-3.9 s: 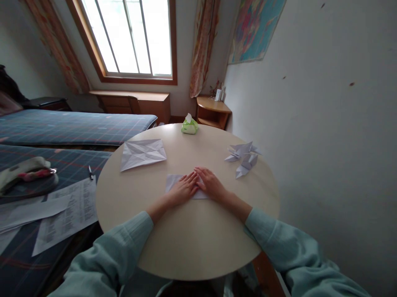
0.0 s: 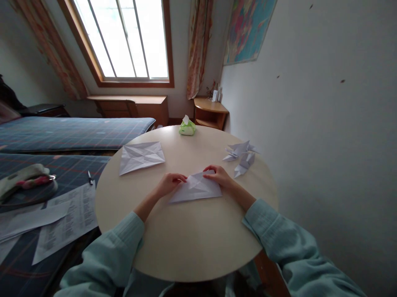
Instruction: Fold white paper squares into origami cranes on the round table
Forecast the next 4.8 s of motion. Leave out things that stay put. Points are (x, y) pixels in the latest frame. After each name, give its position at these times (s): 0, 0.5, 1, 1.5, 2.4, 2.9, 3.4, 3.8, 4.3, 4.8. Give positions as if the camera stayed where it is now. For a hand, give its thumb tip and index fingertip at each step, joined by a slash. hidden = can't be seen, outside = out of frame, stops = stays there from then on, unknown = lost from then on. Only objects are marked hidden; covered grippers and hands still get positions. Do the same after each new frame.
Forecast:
white origami paper: (196, 188) (196, 181) (195, 181) (191, 185) (194, 184) (194, 183) (193, 183) (193, 182) (192, 182) (194, 176)
left hand: (186, 181)/(187, 184) (188, 182)/(192, 177) (187, 182)/(191, 179) (187, 182)/(191, 175) (193, 197)/(192, 175) (191, 191)/(191, 178) (187, 193)/(191, 182) (185, 190)/(192, 179) (185, 183)/(190, 179) (187, 179)/(190, 173)
right hand: (203, 176)/(203, 172) (202, 176)/(206, 164) (203, 177)/(201, 176) (197, 190)/(192, 184) (217, 192)/(210, 187) (217, 192)/(209, 187) (217, 192)/(209, 187) (218, 192)/(209, 187) (217, 193)/(209, 185) (190, 181)/(189, 179)

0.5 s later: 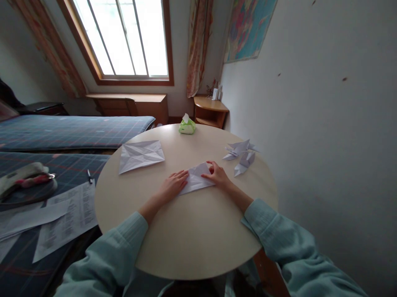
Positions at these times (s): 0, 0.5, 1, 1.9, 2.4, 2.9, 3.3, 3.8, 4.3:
left hand: (188, 181)/(191, 176) (187, 181)/(191, 178) (187, 181)/(191, 174) (192, 196)/(191, 174) (190, 189)/(191, 177) (186, 192)/(191, 181) (185, 189)/(192, 178) (184, 182)/(190, 178) (187, 178)/(189, 172)
right hand: (201, 175)/(206, 163) (203, 176)/(201, 175) (197, 189)/(191, 183) (217, 191)/(209, 186) (217, 191)/(208, 186) (217, 191)/(208, 186) (217, 191)/(209, 186) (216, 192)/(209, 184) (190, 180)/(189, 178)

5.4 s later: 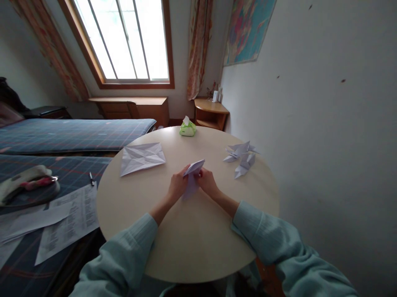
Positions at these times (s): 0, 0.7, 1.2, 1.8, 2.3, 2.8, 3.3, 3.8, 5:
white origami paper: (192, 177) (190, 178) (193, 177) (191, 182) (188, 189) (185, 192) (189, 189) (192, 188) (194, 182)
left hand: (187, 173)/(193, 165) (182, 175)/(187, 168) (183, 177)/(190, 169) (187, 176)/(189, 170) (185, 171)/(187, 168) (186, 171)/(184, 178) (188, 173)/(186, 176) (189, 183)/(195, 178) (188, 187)/(189, 174)
right hand: (196, 174)/(193, 174) (199, 171)/(194, 168) (199, 172)/(194, 168) (198, 182)/(190, 172) (193, 187)/(187, 180) (192, 198)/(184, 182) (191, 179)/(191, 182) (195, 180)/(188, 175) (199, 183)/(196, 171)

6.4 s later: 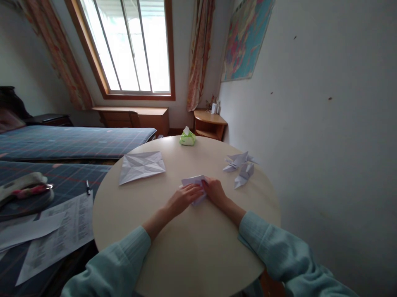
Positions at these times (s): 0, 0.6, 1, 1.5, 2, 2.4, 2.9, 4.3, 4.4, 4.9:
left hand: (194, 196)/(205, 195) (196, 200)/(198, 186) (198, 205)/(199, 187) (194, 202)/(197, 182) (193, 200)/(196, 185) (192, 203)/(195, 192) (186, 198)/(191, 197) (192, 198)/(195, 190) (191, 198)/(195, 192) (193, 197)/(198, 195)
right hand: (203, 181)/(200, 183) (205, 187)/(201, 186) (207, 184)/(208, 183) (200, 190)/(198, 182) (205, 195)/(199, 192) (202, 192)/(196, 190) (204, 192)/(198, 191) (199, 186)/(196, 184) (199, 186)/(195, 183) (198, 187)/(190, 177)

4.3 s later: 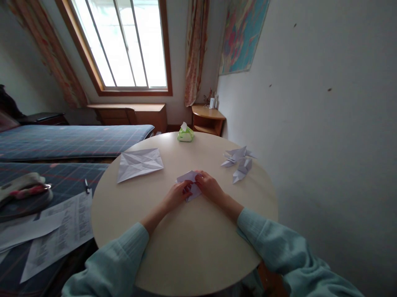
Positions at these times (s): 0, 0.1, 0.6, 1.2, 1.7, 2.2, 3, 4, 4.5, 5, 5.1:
left hand: (190, 194)/(194, 186) (190, 193)/(194, 188) (192, 192)/(197, 191) (193, 194)/(198, 191) stops
right hand: (197, 181)/(194, 180) (197, 181)/(194, 179) (196, 183)/(188, 173) (199, 184)/(194, 176) (199, 182)/(194, 178) (200, 181)/(200, 183) (198, 180)/(199, 184) (202, 181)/(201, 181) stops

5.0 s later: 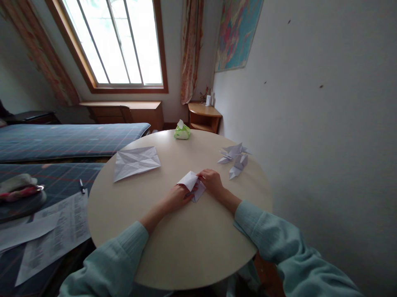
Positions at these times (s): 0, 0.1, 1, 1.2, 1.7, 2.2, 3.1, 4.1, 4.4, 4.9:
left hand: (192, 196)/(198, 189) (193, 196)/(197, 188) (192, 196)/(198, 189) (192, 195)/(198, 188) (192, 196)/(198, 188) (192, 195)/(198, 188) (186, 183)/(181, 175) (183, 181)/(181, 184) (180, 184)/(178, 186) (186, 182)/(181, 186)
right hand: (198, 176)/(197, 177) (198, 176)/(196, 177) (199, 177)/(196, 176) (199, 177)/(196, 175) (199, 176)/(198, 177) (196, 181)/(192, 180) (197, 179)/(191, 177) (197, 180)/(189, 176) (195, 180)/(190, 178) (194, 180)/(195, 182)

